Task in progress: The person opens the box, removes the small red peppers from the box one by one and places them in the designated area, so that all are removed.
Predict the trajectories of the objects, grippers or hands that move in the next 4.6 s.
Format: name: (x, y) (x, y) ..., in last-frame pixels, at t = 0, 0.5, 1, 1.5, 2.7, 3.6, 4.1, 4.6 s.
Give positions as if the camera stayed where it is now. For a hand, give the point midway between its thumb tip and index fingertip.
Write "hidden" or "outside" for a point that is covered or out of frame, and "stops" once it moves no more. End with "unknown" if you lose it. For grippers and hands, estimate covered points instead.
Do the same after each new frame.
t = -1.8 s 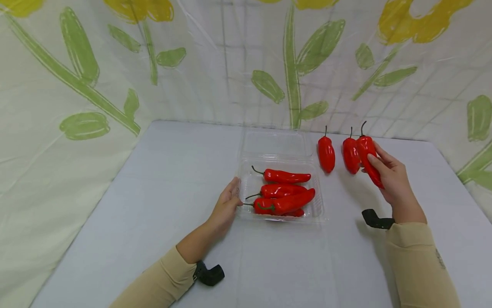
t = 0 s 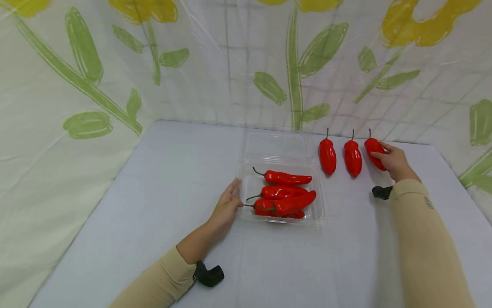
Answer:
right hand: (375, 146) (376, 152) (378, 153) (382, 146) (353, 157) (333, 172) (306, 187) (285, 202)

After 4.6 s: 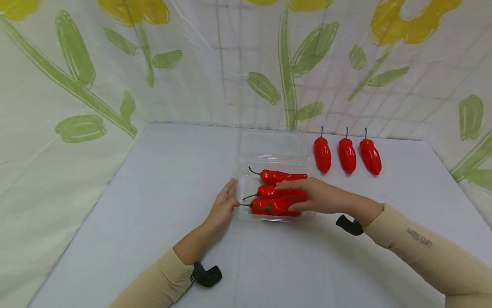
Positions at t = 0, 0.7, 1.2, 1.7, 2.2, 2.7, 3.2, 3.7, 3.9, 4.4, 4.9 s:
slim curved red pepper: (285, 203) (279, 205) (275, 202) (276, 197) (281, 194) (287, 192) (296, 183) (309, 174) (315, 173) (338, 163) (354, 155)
right hand: (280, 201) (268, 209) (266, 206) (265, 201) (274, 196) (278, 193) (288, 183) (306, 175) (313, 172) (336, 162) (355, 155)

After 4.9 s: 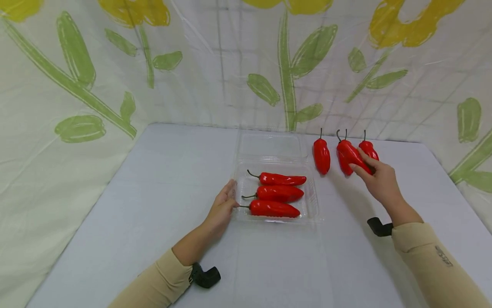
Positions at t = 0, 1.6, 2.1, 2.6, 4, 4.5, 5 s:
slim curved red pepper: (353, 157) hidden (390, 154) stops

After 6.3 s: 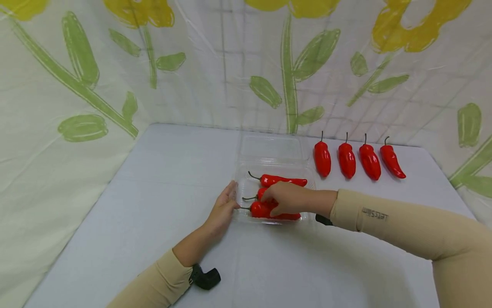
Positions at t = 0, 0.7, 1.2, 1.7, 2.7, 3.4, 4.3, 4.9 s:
red pepper: (269, 211) (267, 210) (266, 210) (272, 206) (298, 212) (319, 213) (338, 207) (334, 215)
right hand: (262, 211) (258, 212) (259, 214) (256, 205) (285, 200) (315, 194) (335, 189) (328, 200)

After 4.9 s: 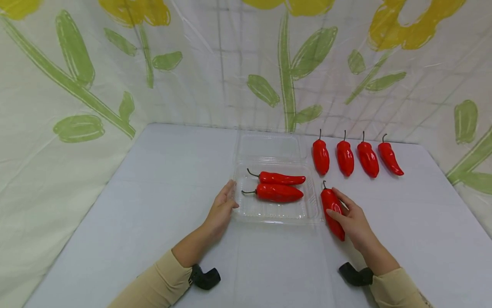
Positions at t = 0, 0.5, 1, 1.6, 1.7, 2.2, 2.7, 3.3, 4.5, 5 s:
right hand: (327, 198) (327, 196) (333, 188) (316, 173) (306, 171) (281, 172) (266, 190) (272, 201) (263, 196) (271, 188)

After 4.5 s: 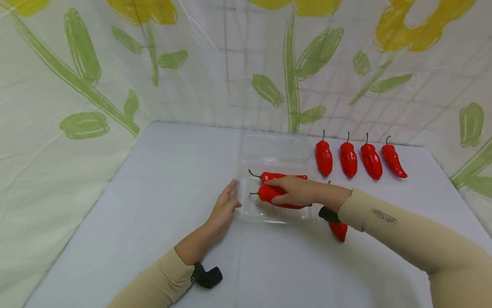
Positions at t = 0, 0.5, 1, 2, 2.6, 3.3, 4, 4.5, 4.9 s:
red pepper: (281, 197) (288, 195) (304, 198) (349, 203) (367, 204) (368, 212) (363, 214) stops
right hand: (266, 195) (274, 188) (292, 186) (343, 186) (362, 186) (362, 196) (359, 199) (362, 197) (363, 193)

